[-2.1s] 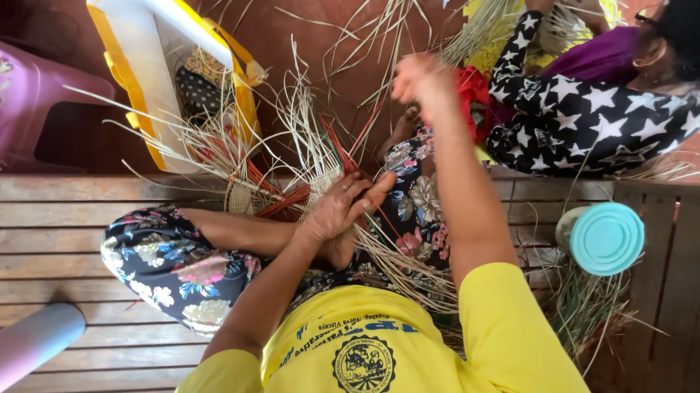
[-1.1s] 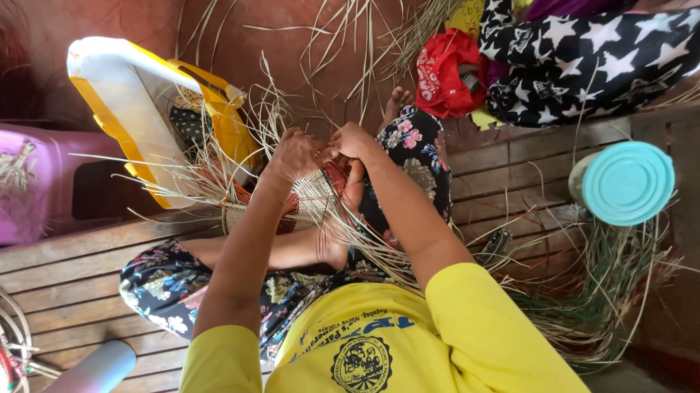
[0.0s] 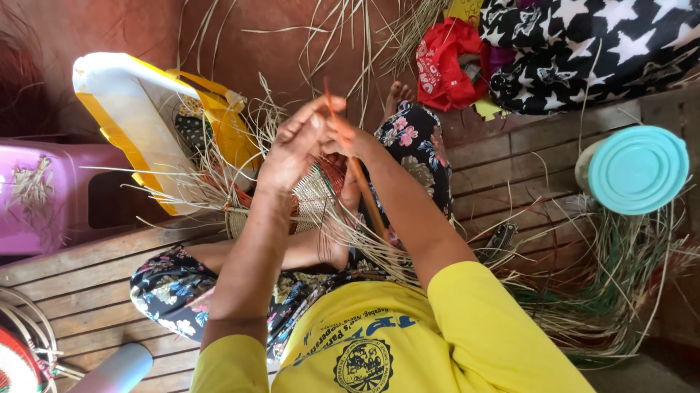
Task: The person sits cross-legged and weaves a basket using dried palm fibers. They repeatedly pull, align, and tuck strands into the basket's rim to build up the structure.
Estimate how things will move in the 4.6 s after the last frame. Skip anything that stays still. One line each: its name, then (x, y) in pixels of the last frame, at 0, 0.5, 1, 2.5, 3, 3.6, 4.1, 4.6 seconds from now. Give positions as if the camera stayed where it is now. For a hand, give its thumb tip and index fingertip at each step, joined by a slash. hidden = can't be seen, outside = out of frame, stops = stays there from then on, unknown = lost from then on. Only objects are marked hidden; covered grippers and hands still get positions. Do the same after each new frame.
partly woven palm fiber basket: (311, 194) (308, 195) (304, 198) (306, 200) (308, 201) (304, 207) (300, 215) (312, 213)
left hand: (326, 118)/(344, 114) (324, 140)/(303, 156) (329, 145)/(326, 146) (322, 125)/(338, 111) (318, 143)/(300, 163) (305, 164)/(305, 166) (210, 200)/(217, 209) (304, 199)/(300, 201)
right hand: (316, 160)/(314, 139) (319, 167)/(319, 158) (311, 167)/(312, 154) (315, 158)/(319, 155) (316, 165)/(321, 163) (313, 166)/(314, 165) (311, 181)/(316, 171) (308, 176)/(310, 165)

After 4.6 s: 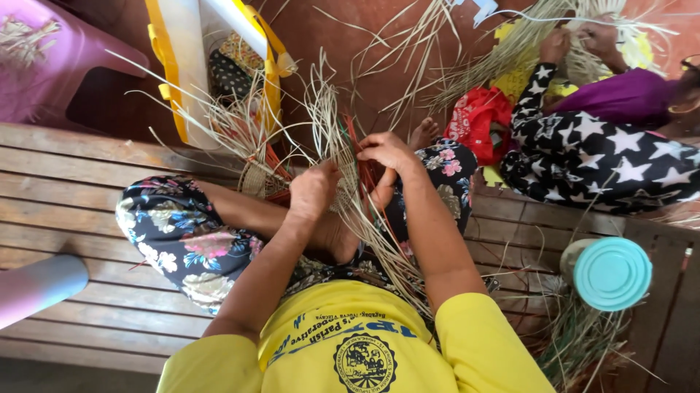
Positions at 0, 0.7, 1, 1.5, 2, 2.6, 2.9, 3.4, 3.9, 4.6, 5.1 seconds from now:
partly woven palm fiber basket: (341, 190) (321, 189) (323, 187) (325, 186) (328, 181) (330, 183) (326, 181) (317, 184) (313, 169) (305, 170) (305, 174)
left hand: (339, 175)/(334, 174) (299, 146)/(306, 152) (304, 160)/(305, 160) (301, 158)/(302, 160) (305, 205)/(304, 211) (142, 172)/(142, 167) (135, 215)/(137, 205) (146, 150)/(155, 151) (304, 146)/(304, 136) (300, 141)/(299, 137) (305, 148)/(305, 143)
right hand: (357, 155)/(358, 147) (355, 155)/(358, 146) (356, 155)/(358, 146) (356, 155)/(358, 145) (358, 155)/(361, 143) (362, 153)/(364, 148) (362, 150)/(366, 141) (363, 164)/(359, 141) (279, 36)/(307, 20) (292, 152)/(308, 149) (309, 156)/(311, 143)

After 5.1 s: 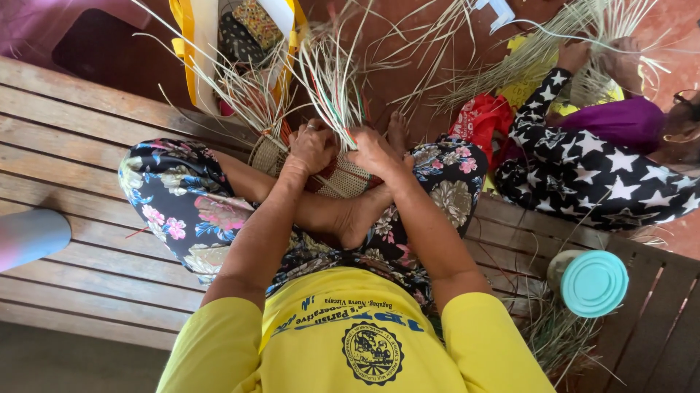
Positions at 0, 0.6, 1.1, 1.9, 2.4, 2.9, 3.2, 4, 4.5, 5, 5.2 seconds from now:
right hand: (343, 160)/(346, 147) (339, 161)/(347, 155) (340, 152)/(353, 152) (350, 163)/(357, 156) (348, 153)/(359, 150) (351, 157)/(361, 154) (352, 161)/(359, 154) (349, 154)/(359, 146) (351, 160)/(358, 150) (349, 155)/(354, 147) (348, 162)/(358, 155)

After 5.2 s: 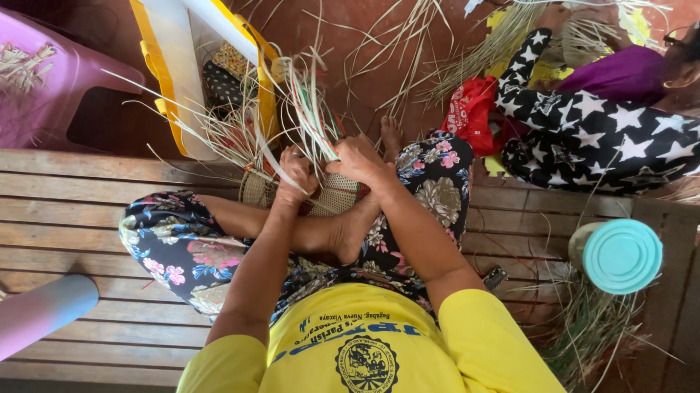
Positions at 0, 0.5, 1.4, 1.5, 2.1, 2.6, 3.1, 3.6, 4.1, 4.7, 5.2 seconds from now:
right hand: (328, 172)/(338, 163) (328, 164)/(340, 160) (322, 164)/(332, 158) (330, 173)/(337, 165) (329, 170)/(340, 164) (323, 162)/(338, 159) (337, 174)/(347, 169) (333, 169)/(346, 165) (331, 164)/(345, 162) (339, 175)/(353, 170) (338, 164)/(352, 163)

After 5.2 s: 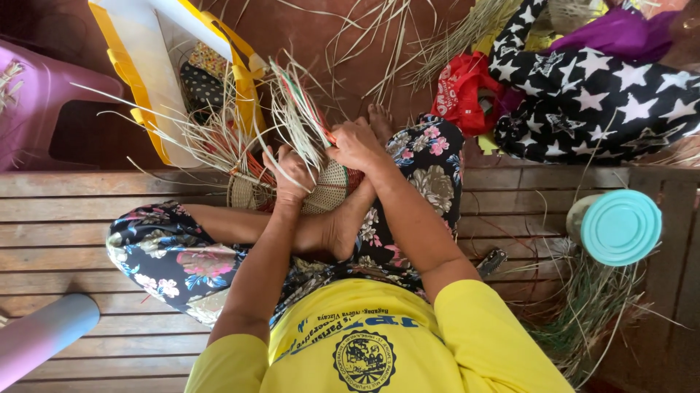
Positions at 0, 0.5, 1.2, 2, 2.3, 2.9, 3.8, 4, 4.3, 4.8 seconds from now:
left hand: (307, 166)/(307, 165) (314, 168)/(312, 166) (316, 166)/(312, 167) (324, 165)/(318, 168) (319, 163)/(316, 167) (326, 161)/(314, 170) (310, 164)/(312, 171) (313, 163)/(313, 169) (325, 161)/(317, 168) (315, 164)/(314, 169)
right hand: (325, 154)/(339, 152) (328, 153)/(344, 149) (327, 154)/(341, 149) (331, 156)/(342, 149) (342, 163)/(352, 154) (332, 161)/(340, 155) (336, 162)/(340, 156) (339, 169)/(345, 158) (329, 155)/(338, 150) (340, 167)/(347, 159)

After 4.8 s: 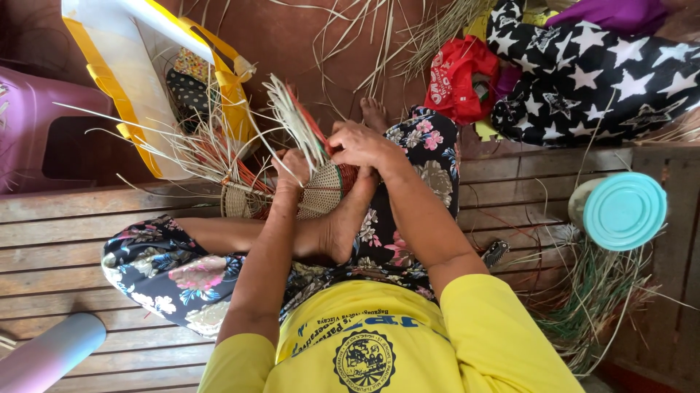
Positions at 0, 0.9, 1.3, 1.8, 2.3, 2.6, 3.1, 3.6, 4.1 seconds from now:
partly woven palm fiber basket: (313, 192) (312, 189) (313, 192) (314, 193) (315, 193) (316, 193) (316, 191) (316, 191) (280, 202)
left hand: (309, 160)/(308, 165) (309, 150)/(307, 163) (319, 152)/(317, 157) (314, 155)/(312, 163) (321, 153)/(314, 158) (316, 152)/(314, 158) (317, 152)/(312, 157) (318, 149)/(314, 155) (320, 154)/(312, 146)
right hand: (331, 163)/(337, 154) (327, 149)/(334, 145) (325, 152)/(329, 145) (325, 151)/(329, 149) (317, 142)/(327, 136) (324, 149)/(327, 145) (317, 138)/(326, 126) (322, 138)/(322, 130) (295, 196)/(317, 164)

